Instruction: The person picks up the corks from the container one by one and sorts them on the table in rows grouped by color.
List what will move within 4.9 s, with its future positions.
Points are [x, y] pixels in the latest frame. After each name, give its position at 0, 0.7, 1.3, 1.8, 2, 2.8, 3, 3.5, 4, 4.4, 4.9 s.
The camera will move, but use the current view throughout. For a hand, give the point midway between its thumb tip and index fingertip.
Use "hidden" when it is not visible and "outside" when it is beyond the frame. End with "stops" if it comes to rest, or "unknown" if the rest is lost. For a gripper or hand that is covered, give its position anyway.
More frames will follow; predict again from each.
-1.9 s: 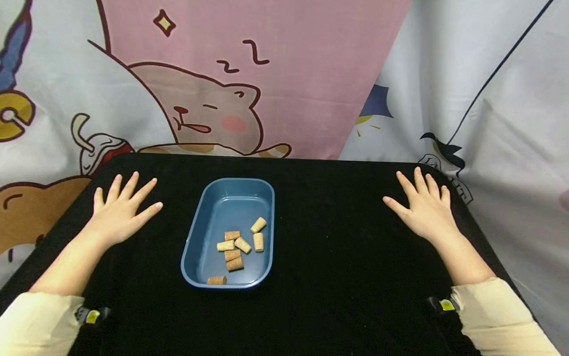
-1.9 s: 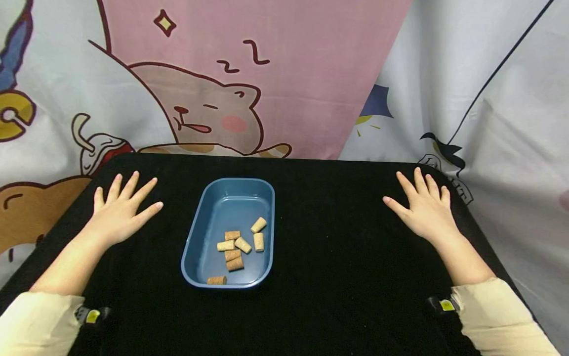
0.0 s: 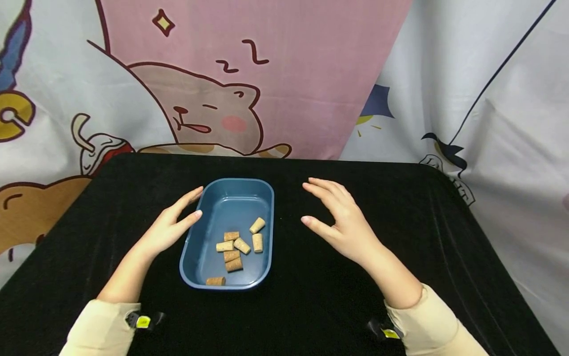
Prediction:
dark brown cork: [215, 281] [215, 281] [215, 281] [215, 281] [215, 281] [215, 281] [214, 281] [214, 281] [217, 281] [216, 277] [215, 264]
right hand: [309, 201] [251, 237] [229, 260] [225, 273] [223, 279] [226, 283] [226, 283] [224, 283] [227, 284] [225, 280] [225, 266]

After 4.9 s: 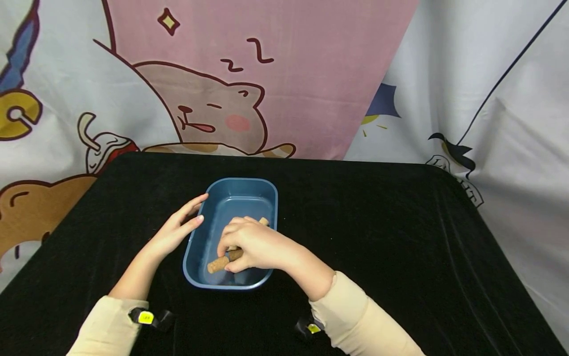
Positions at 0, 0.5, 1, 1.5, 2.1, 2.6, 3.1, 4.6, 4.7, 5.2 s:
dark brown cork: [218, 264] [232, 254] [250, 233] [266, 212] [293, 194] [300, 200] [300, 208] stops
right hand: [228, 266] [242, 254] [262, 235] [278, 213] [302, 190] [306, 194] [305, 201] [288, 196] [283, 200] [257, 229]

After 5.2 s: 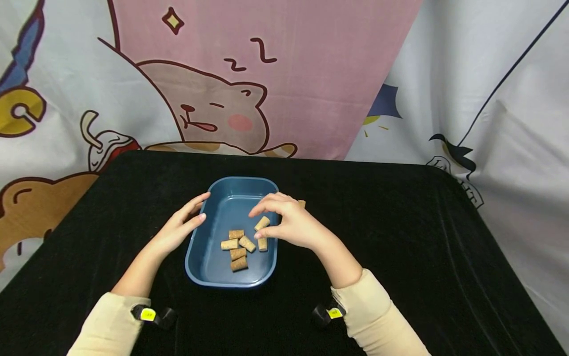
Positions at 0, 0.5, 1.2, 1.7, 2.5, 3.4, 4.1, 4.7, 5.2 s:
dark brown cork: [239, 264] [239, 264] [239, 264] [239, 264] [238, 262] [238, 244] [267, 204] [297, 188] [308, 188]
right hand: [259, 228] [246, 251] [245, 265] [245, 267] [246, 264] [247, 244] [277, 203] [304, 182] [317, 181]

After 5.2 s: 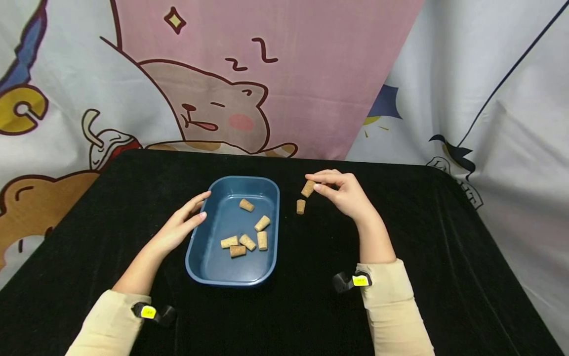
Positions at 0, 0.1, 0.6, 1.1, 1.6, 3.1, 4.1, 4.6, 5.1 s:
dark brown cork: [309, 188] [310, 189] [316, 195] [317, 203] [315, 207] hidden [315, 207] stops
right hand: [317, 181] [319, 182] [325, 189] [324, 197] [322, 202] [278, 203] [242, 250] [242, 253] [239, 255]

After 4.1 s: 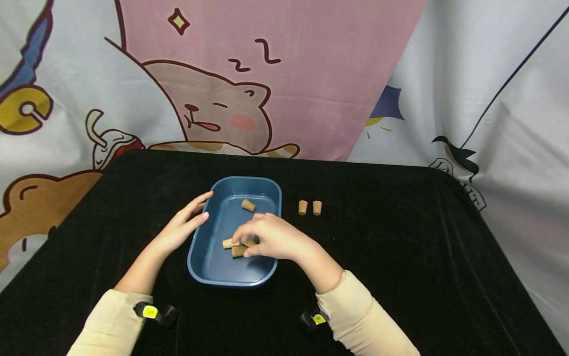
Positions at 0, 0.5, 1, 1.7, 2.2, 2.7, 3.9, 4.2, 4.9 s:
dark brown cork: [239, 251] [239, 251] [237, 251] [235, 250] [237, 238] [258, 221] [326, 192] [333, 195] [333, 206]
right hand: [244, 250] [243, 253] [241, 255] [237, 252] [240, 240] [263, 223] [334, 192] [339, 196] [340, 207]

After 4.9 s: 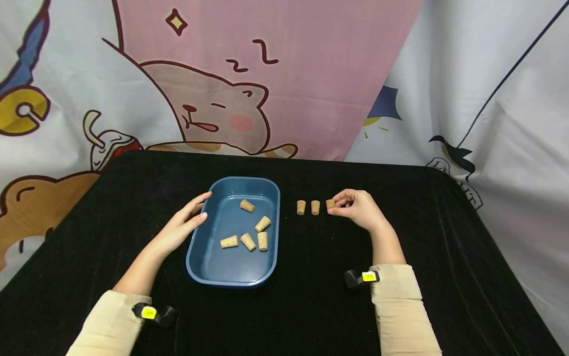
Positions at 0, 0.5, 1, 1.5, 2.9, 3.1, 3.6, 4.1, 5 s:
right hand: [338, 206] [337, 209] [337, 208] [333, 192] [257, 199] [254, 199] [251, 202] [252, 205] [248, 205]

